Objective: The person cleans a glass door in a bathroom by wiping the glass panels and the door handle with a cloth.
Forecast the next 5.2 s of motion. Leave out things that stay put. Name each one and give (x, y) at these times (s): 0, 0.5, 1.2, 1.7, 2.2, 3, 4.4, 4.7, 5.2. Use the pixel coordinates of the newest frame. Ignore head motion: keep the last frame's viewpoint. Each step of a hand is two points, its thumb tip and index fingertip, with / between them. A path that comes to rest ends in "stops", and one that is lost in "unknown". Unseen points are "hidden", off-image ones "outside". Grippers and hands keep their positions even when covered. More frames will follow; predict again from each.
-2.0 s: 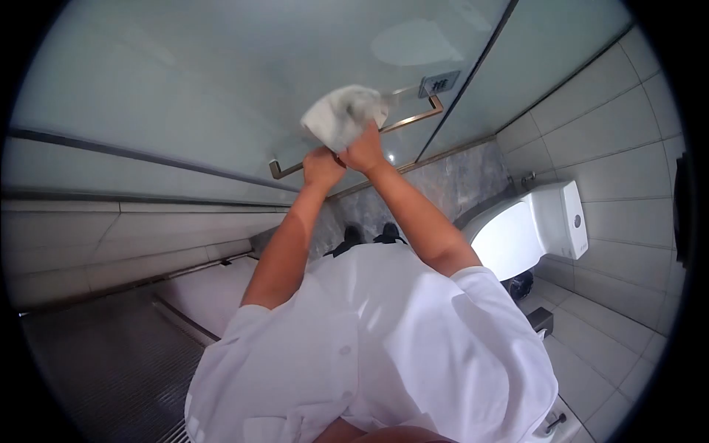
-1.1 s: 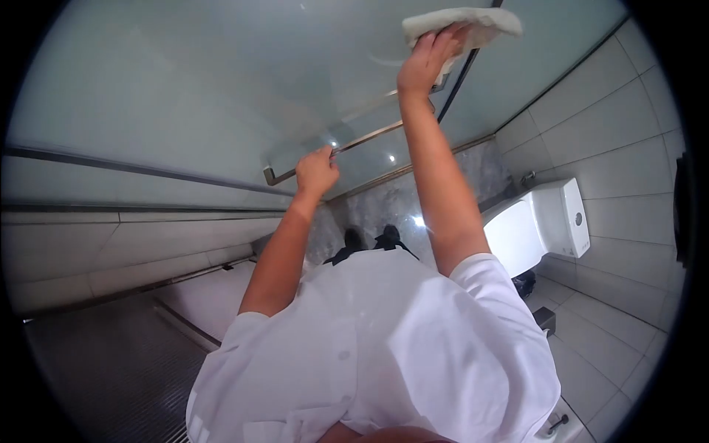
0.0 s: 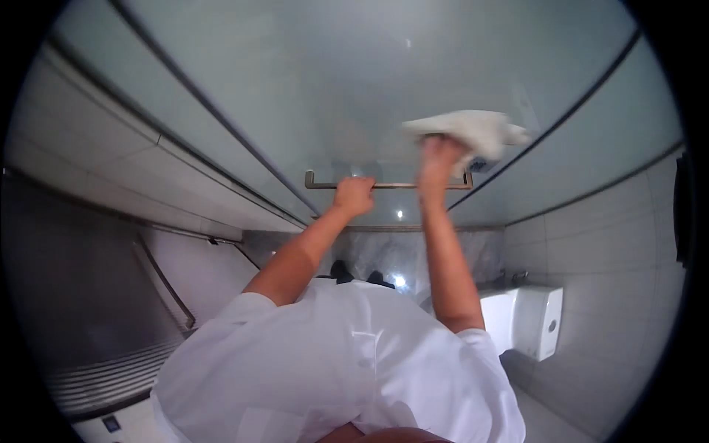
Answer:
off-white cleaning cloth: (468, 133) outside (312, 81) (267, 145) outside (142, 44) hidden hidden hidden
frosted glass door with metal bar handle: (388, 89) (397, 81) (400, 58) (399, 36) (401, 50) (405, 37) outside outside outside
right hand: (428, 141)/(443, 127) (338, 22)/outside (326, 92)/(307, 70) (277, 139)/(266, 127) (244, 26)/(211, 6) (170, 32)/(136, 45) unknown

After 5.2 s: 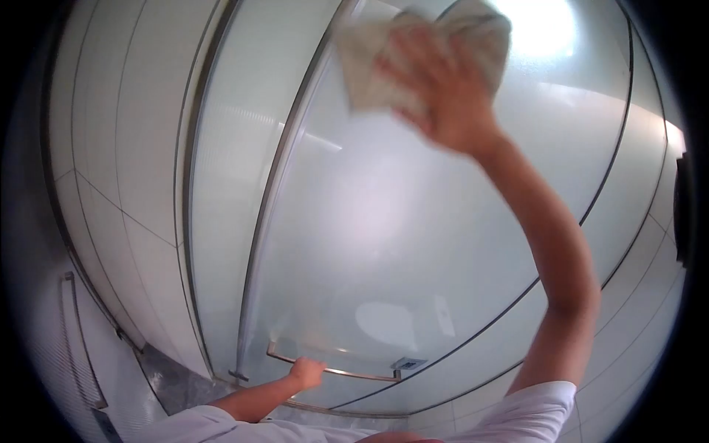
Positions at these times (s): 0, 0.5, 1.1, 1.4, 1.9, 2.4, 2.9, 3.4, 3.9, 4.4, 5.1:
off-white cleaning cloth: (423, 58) (381, 46) outside (568, 47) (331, 245) (384, 263) (423, 275) (366, 327) (505, 271) (478, 287) (493, 299)
frosted glass door with metal bar handle: (388, 221) (384, 219) (383, 221) (389, 224) (377, 250) (356, 269) (354, 291) (351, 294) (341, 295) (334, 284) (344, 272)
right hand: (396, 109)/(382, 64) (373, 83)/(355, 45) outside (530, 1)/outside (328, 281)/(306, 247) (480, 137)/(511, 118) (416, 289)/(416, 275) (360, 335)/(356, 321) (475, 255)/(483, 241) (451, 274)/(464, 259) (485, 287)/(501, 278)

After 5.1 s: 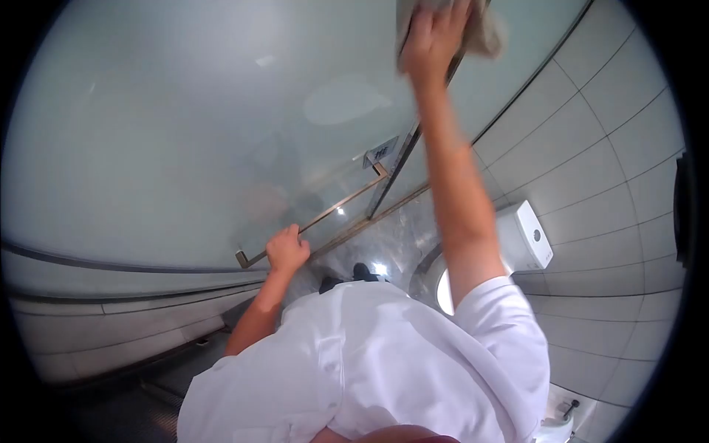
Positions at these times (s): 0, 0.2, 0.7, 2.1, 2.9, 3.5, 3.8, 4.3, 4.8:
off-white cleaning cloth: (452, 28) (463, 11) outside (342, 78) (384, 138) (399, 167) (386, 171) (343, 190) (353, 169)
frosted glass door with metal bar handle: (233, 122) (234, 119) (239, 140) (256, 183) (246, 159) (257, 148) (256, 146) (244, 147) (240, 149)
left hand: (300, 242)/(295, 235) (300, 241)/(294, 235) (298, 237)/(295, 234) (299, 239)/(297, 230) (297, 242)/(294, 239) (323, 227)/(318, 218) (317, 227)/(315, 220) (319, 227)/(316, 219) (314, 234)/(308, 225)
right hand: (421, 12)/outside outside outside (312, 70)/(319, 40) (374, 147)/(378, 128) (404, 162)/(411, 155) (382, 165)/(390, 159) (351, 171)/(359, 170) (354, 167)/(361, 156)

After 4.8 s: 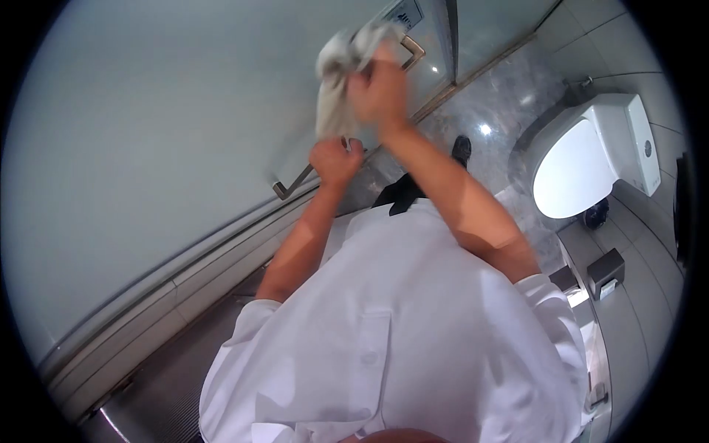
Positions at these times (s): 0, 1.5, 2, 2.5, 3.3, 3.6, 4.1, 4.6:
off-white cleaning cloth: (349, 72) (329, 41) (371, 39) (411, 83) (392, 84) (408, 63) (417, 68) (427, 73)
frosted glass door with metal bar handle: (227, 89) (218, 103) (219, 91) (223, 89) (234, 82) (233, 74) (237, 75) (254, 96)
right hand: (350, 68)/(355, 48) outside (377, 9)/outside (424, 73)/(437, 64) (401, 67)/(405, 62) (423, 43)/(424, 48) (404, 47)/(407, 54) (411, 47)/(418, 54)

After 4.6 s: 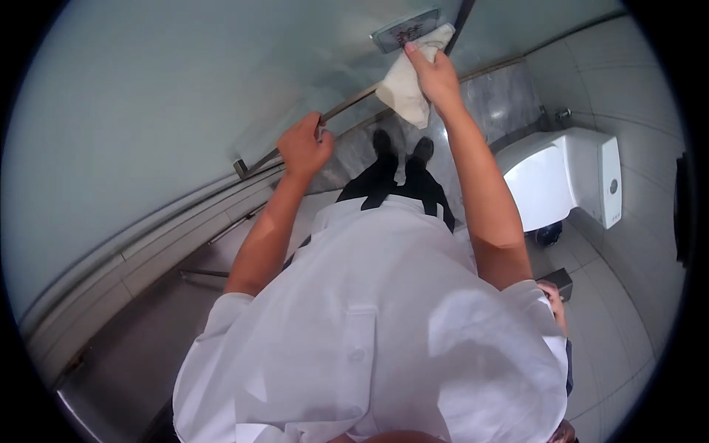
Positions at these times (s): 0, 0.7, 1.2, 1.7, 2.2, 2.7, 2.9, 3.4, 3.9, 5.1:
off-white cleaning cloth: (414, 75) (418, 77) (398, 82) (393, 78) (320, 120) (371, 81) (320, 124) (432, 80) (381, 90) (311, 119)
frosted glass door with metal bar handle: (233, 66) (257, 39) (208, 5) outside (182, 1) (184, 5) (189, 8) (188, 4) (177, 5) (246, 32)
left hand: (324, 133)/(321, 126) (322, 133)/(315, 127) (323, 133)/(316, 126) (320, 139)/(315, 128) (284, 160)/(280, 153) (283, 157)/(280, 153) (282, 157)/(280, 151) (283, 155)/(280, 151) (285, 153)/(282, 149) (285, 148)/(284, 144)
right hand: (406, 47)/(410, 55) (411, 47)/(413, 49) (403, 59)/(399, 56) (400, 57)/(393, 53) (328, 105)/(317, 101) (418, 72)/(384, 54) (347, 95)/(317, 94) (463, 72)/(441, 51) (375, 83)/(377, 80) (303, 127)/(307, 130)

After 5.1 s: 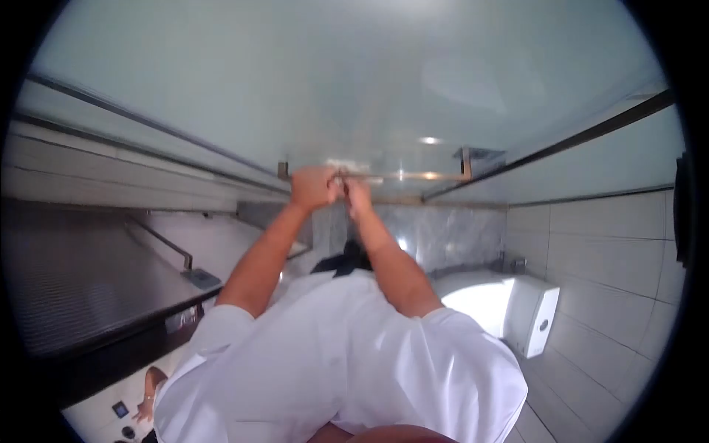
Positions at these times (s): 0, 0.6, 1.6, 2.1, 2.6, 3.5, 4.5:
off-white cleaning cloth: (351, 174) (393, 177) (430, 162) (358, 159) (412, 152) (466, 131) (525, 187)
frosted glass door with metal bar handle: (371, 78) (371, 114) (374, 113) (379, 114) (372, 115) (373, 111) (378, 93)
right hand: (342, 176)/(342, 180) (406, 168)/(396, 161) (408, 163)/(418, 162) (359, 158)/(366, 155) (397, 148)/(405, 143) (467, 106)/(485, 102) (431, 137)/(423, 118)

